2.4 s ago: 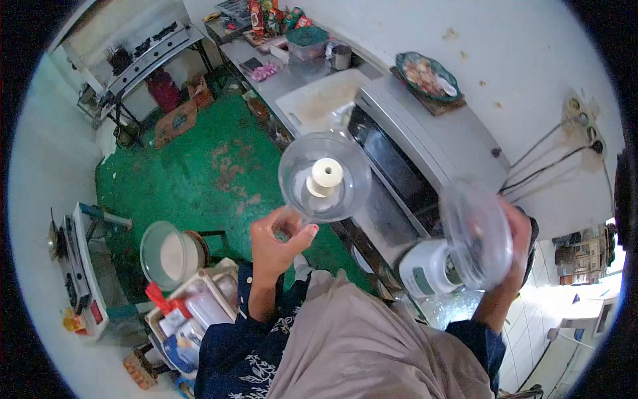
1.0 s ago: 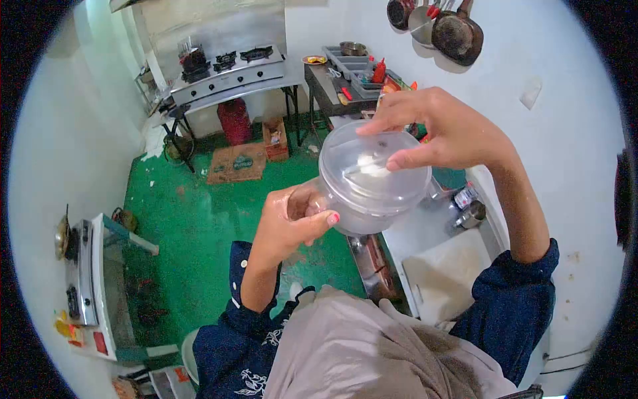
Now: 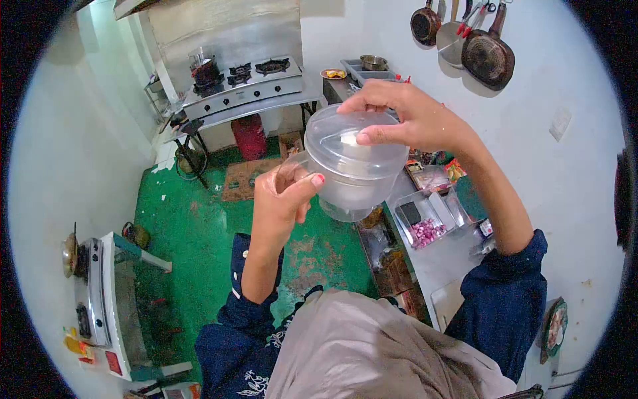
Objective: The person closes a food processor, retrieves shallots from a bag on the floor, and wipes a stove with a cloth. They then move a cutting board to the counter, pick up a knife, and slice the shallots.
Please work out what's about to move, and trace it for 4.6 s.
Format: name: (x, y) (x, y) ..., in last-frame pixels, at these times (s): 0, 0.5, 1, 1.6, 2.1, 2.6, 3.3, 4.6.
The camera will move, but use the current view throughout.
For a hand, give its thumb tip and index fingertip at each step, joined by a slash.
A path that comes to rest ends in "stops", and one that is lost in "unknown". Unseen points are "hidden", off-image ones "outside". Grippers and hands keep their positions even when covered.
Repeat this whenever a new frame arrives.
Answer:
clear food processor bowl: (351, 185) (358, 191) (358, 188) (355, 184) (332, 161) (225, 170) (139, 230) (152, 397)
clear food processor lid: (356, 142) (366, 152) (364, 149) (361, 147) (345, 142) (251, 151) (137, 215) (151, 398)
left hand: (318, 176)/(304, 193) (331, 187)/(315, 200) (323, 184)/(315, 194) (326, 176)/(318, 190) (337, 194)/(317, 199) (251, 193)/(237, 208) (148, 230)/(142, 240) outside
right hand: (362, 142)/(348, 113) (377, 156)/(353, 126) (376, 151)/(351, 125) (361, 146)/(355, 121) (358, 147)/(347, 108) (256, 142)/(251, 141) (143, 210)/(142, 209) (140, 394)/(144, 392)

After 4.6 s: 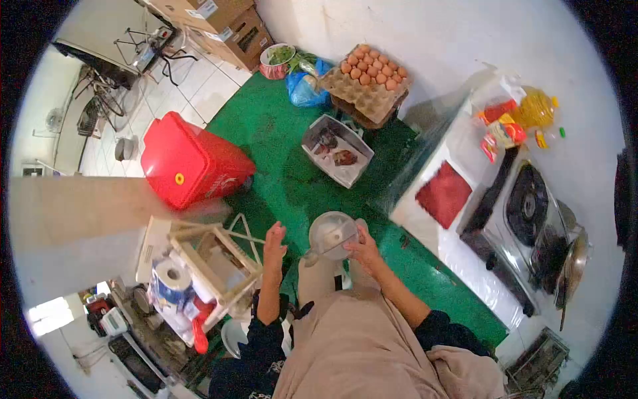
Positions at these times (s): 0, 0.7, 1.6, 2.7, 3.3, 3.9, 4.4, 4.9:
clear food processor bowl: (332, 240) (342, 157) (341, 151) (327, 140) (325, 138) (331, 139) stops
clear food processor lid: (334, 234) (345, 154) (343, 150) (328, 138) (325, 136) (332, 137) stops
small clear bag of herbs and spices: (325, 142) (325, 142) (318, 141) (297, 134) (323, 161) (322, 165) (320, 168) (316, 169)
left hand: (279, 229)/(280, 224) (314, 138)/(317, 135) (320, 138)/(321, 136) (292, 140)/(295, 135) (321, 161)/(322, 144) (323, 163)/(320, 153) (319, 166)/(318, 161) (313, 167)/(315, 167)
right hand: (345, 247)/(353, 226) (343, 156)/(357, 155) (343, 153)/(353, 146) (328, 136)/(328, 124) (325, 145)/(320, 128) (336, 151)/(340, 145) (337, 146)/(342, 143) (334, 143)/(340, 138)

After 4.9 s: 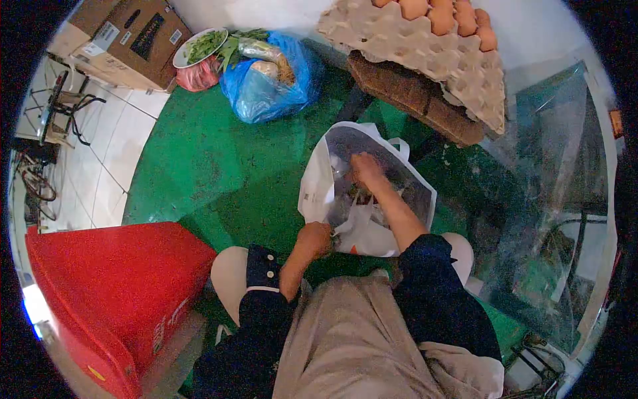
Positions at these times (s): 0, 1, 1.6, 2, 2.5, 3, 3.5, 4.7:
small clear bag of herbs and spices: (330, 240) (305, 230) (309, 240) (299, 241) (313, 222) (295, 202) (314, 198) (314, 192)
clear bag of red chilies and garlic: hidden (360, 193) (371, 193) (371, 193) (367, 194) (385, 187) (378, 185) (385, 187)
left hand: (325, 240)/(327, 237) (304, 236)/(301, 234) (301, 239)/(311, 230) (285, 246)/(302, 233) (280, 231)/(285, 230) (273, 204)/(277, 202) (298, 201)/(303, 197) (297, 204)/(300, 178)
right hand: (347, 176)/(354, 165) (353, 183)/(360, 171) (337, 212)/(336, 205) (315, 213)/(313, 202) (361, 207)/(371, 186) (372, 192)/(385, 177) (370, 181)/(374, 176) (317, 203)/(315, 203)

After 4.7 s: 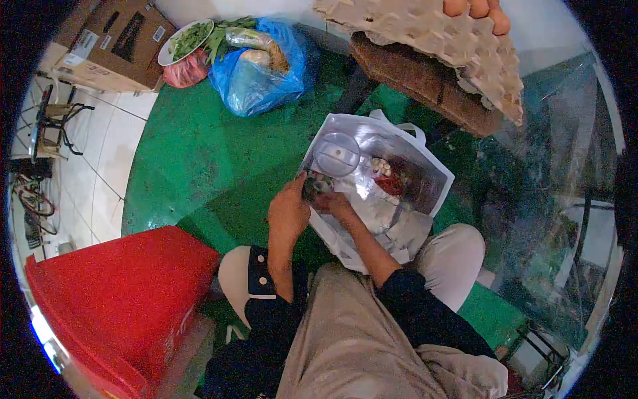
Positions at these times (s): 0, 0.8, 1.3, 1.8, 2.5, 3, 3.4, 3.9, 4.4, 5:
white insulated tote bag: (377, 190) (370, 187) (371, 174) (382, 176) (382, 188) stops
left hand: (300, 202)/(302, 174) (354, 241)/(359, 220) (363, 192)/(366, 187) (354, 230)/(355, 193) (292, 276)/(282, 253) (339, 385)/(316, 360) outside outside unknown
right hand: (320, 196)/(318, 196) (415, 157)/(419, 140) (419, 152)/(416, 139) (449, 209)/(456, 193) (450, 281)/(451, 267) (473, 393)/(470, 384) unknown

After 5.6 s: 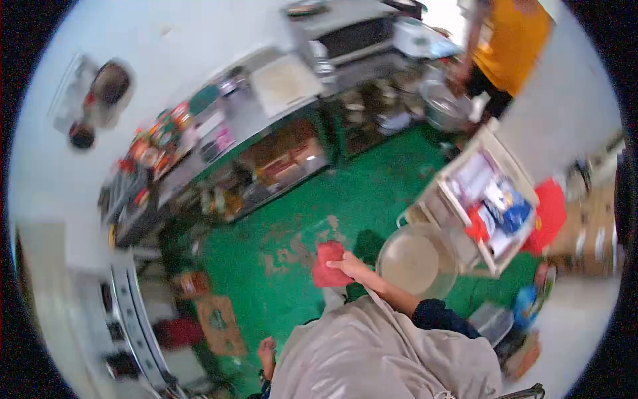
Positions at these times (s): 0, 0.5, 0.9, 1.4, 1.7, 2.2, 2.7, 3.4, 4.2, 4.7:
red cloth: (331, 264) (404, 328) outside outside outside outside outside outside outside outside
left hand: (272, 339)/(272, 337) (336, 276)/(338, 274) (454, 351)/(453, 348) (490, 345)/(487, 343) (503, 360)/(502, 358) outside outside stops
right hand: (327, 265)/(326, 260) (408, 330)/(408, 321) outside outside outside outside outside outside unknown

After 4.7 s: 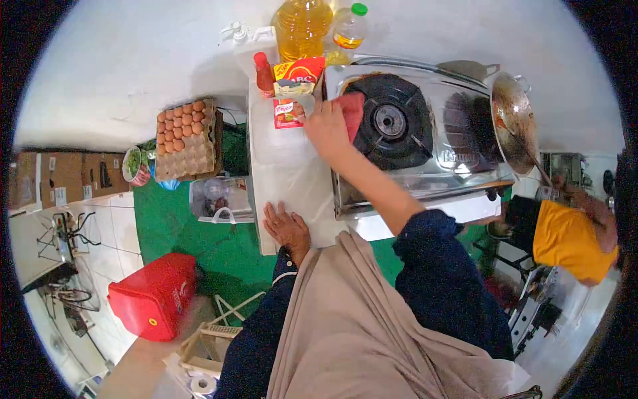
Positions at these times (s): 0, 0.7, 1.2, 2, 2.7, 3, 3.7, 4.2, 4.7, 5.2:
red cloth: (348, 115) (485, 208) (491, 188) (509, 169) (509, 195) (456, 211) (464, 212) (344, 232) (266, 235) (302, 172)
left hand: (293, 214)/(280, 203) (290, 212)/(278, 201) (276, 211)/(267, 200) (273, 271)/(257, 272) (283, 294)/(265, 293) (280, 292)/(261, 290) (256, 306)/(238, 307) (260, 319)/(247, 317) (273, 332)/(261, 332) (275, 339)/(266, 340)
right hand: (313, 124)/(317, 121) (486, 218)/(492, 205) (493, 186)/(493, 183) (511, 170)/(511, 164) (507, 198)/(510, 193) (453, 217)/(452, 212) (461, 212)/(465, 210) (336, 240)/(341, 227) (269, 234)/(262, 226) (303, 171)/(311, 155)

